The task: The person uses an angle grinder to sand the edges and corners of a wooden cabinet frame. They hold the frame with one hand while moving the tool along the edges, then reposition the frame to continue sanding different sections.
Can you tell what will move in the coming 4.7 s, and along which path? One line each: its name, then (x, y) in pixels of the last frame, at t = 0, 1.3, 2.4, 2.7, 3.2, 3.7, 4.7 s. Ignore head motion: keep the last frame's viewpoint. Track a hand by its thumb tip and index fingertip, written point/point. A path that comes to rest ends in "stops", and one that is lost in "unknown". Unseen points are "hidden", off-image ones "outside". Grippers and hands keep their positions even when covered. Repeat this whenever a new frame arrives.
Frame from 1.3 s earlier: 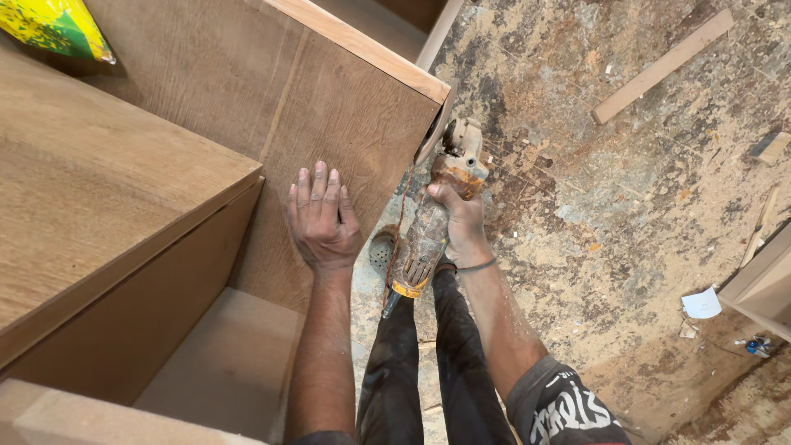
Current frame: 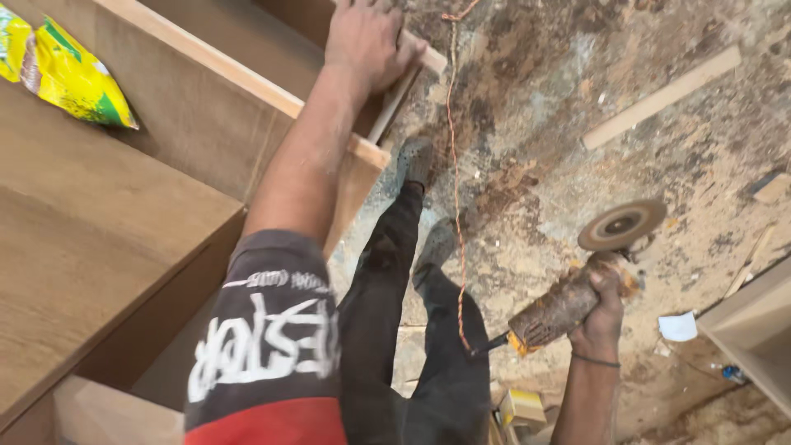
angle grinder with orange cord: (581, 290) (576, 234) (599, 335) outside outside hidden hidden
wooden drawer with handle: (290, 37) (235, 29) stops
left hand: (430, 42)/(403, 14) (395, 166)/(391, 152) (518, 427)/(544, 396) outside/(618, 444) outside outside outside
right hand: (595, 277)/(595, 262) (586, 238)/(580, 216) (592, 301)/(579, 281) (673, 351)/(645, 331) outside unknown

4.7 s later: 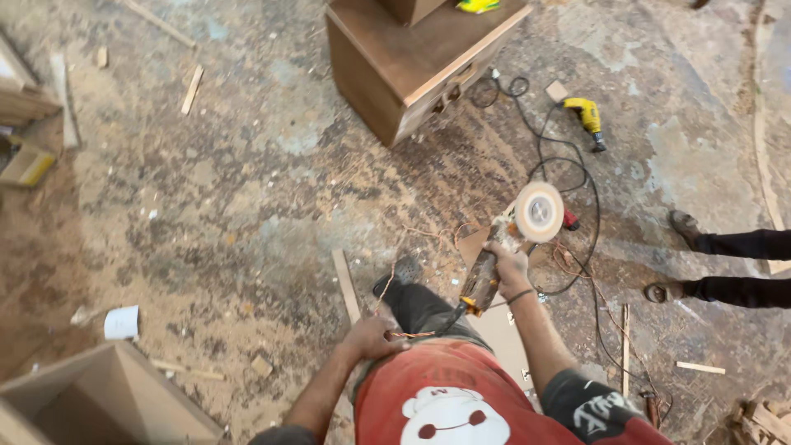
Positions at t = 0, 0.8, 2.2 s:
angle grinder with orange cord: (504, 245) (356, 239) (371, 247)
left hand: (411, 347)/(392, 339) (428, 386)/(403, 386) unknown
right hand: (485, 240)/(490, 240) (358, 254)/(364, 239) (448, 315)/(458, 317)

